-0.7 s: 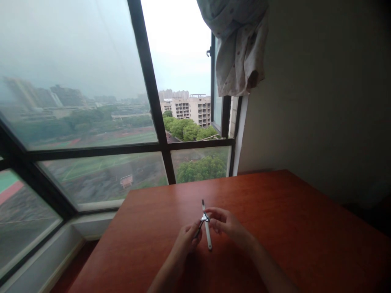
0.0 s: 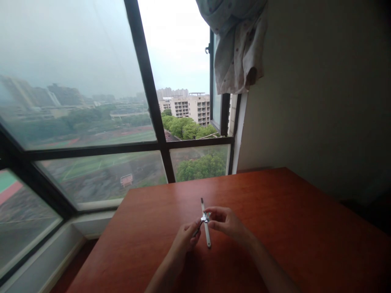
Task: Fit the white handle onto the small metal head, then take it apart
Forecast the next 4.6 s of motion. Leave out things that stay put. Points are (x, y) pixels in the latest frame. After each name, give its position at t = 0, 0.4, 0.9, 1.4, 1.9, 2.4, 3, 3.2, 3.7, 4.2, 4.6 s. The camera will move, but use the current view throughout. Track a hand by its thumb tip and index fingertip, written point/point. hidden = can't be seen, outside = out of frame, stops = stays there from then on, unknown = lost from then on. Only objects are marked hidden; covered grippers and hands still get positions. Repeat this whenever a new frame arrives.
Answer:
metal razor handle: (199, 227) (196, 223) (195, 220) (196, 221) (194, 220) (196, 220) (186, 219) (185, 218) (187, 218) stops
white toothbrush: (206, 225) (206, 225) (206, 225) (206, 225) (206, 225) (204, 224) (211, 205) (210, 206) (209, 211) stops
small razor cartridge: (207, 216) (210, 215) (254, 211) (257, 211) stops
left hand: (199, 217)/(196, 240) (195, 214)/(195, 236) (194, 214)/(197, 230) (197, 216)/(199, 231) (195, 216)/(198, 229) (198, 217)/(199, 230) (187, 212)/(192, 221) (185, 211)/(190, 218) (186, 212)/(192, 219) stops
right hand: (209, 226)/(204, 214) (211, 222)/(207, 212) (256, 216)/(251, 210) (260, 216)/(254, 207) (219, 214)/(216, 212) (205, 232)/(199, 220) (211, 212)/(208, 211) (213, 208)/(206, 208) (211, 211)/(205, 220) (209, 214)/(206, 219) (211, 212)/(207, 216)

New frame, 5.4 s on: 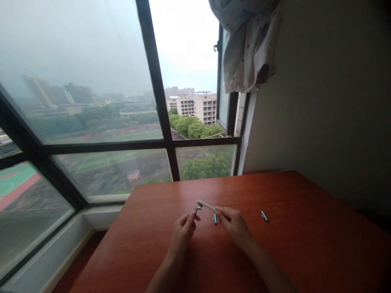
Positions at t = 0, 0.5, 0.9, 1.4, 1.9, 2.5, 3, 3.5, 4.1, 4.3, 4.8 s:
right hand: (216, 213)/(212, 216) (217, 213)/(212, 212) (217, 212)/(212, 213) (215, 212)/(211, 215) (216, 213)/(212, 217) (216, 213)/(211, 213) (218, 213)/(214, 212) (219, 213)/(215, 212) (222, 212)/(218, 211) stops

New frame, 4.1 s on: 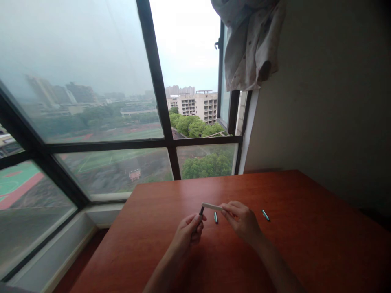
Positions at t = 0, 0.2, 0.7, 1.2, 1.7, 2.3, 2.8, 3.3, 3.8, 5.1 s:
metal razor handle: (200, 218) (197, 215) (196, 213) (197, 214) (197, 214) (195, 213) (198, 213) (197, 212) (192, 210) (193, 209)
white toothbrush: (220, 209) (219, 209) (219, 208) (219, 209) (218, 208) (212, 210) (213, 210) stops
left hand: (201, 216)/(204, 220) (198, 213)/(201, 217) (197, 212)/(200, 217) (197, 213)/(201, 218) (198, 214)/(202, 219) (196, 213)/(198, 213) (201, 216)/(204, 215) (198, 216)/(202, 212) (195, 214)/(199, 209) (196, 214)/(197, 209)
right hand: (223, 211)/(219, 210) (224, 210)/(220, 209) (224, 211)/(219, 209) (223, 211)/(218, 210) (221, 211)/(217, 211) (214, 213)/(211, 223) (214, 213)/(206, 213) (214, 212)/(207, 214) (215, 212)/(208, 215) (217, 212)/(215, 220)

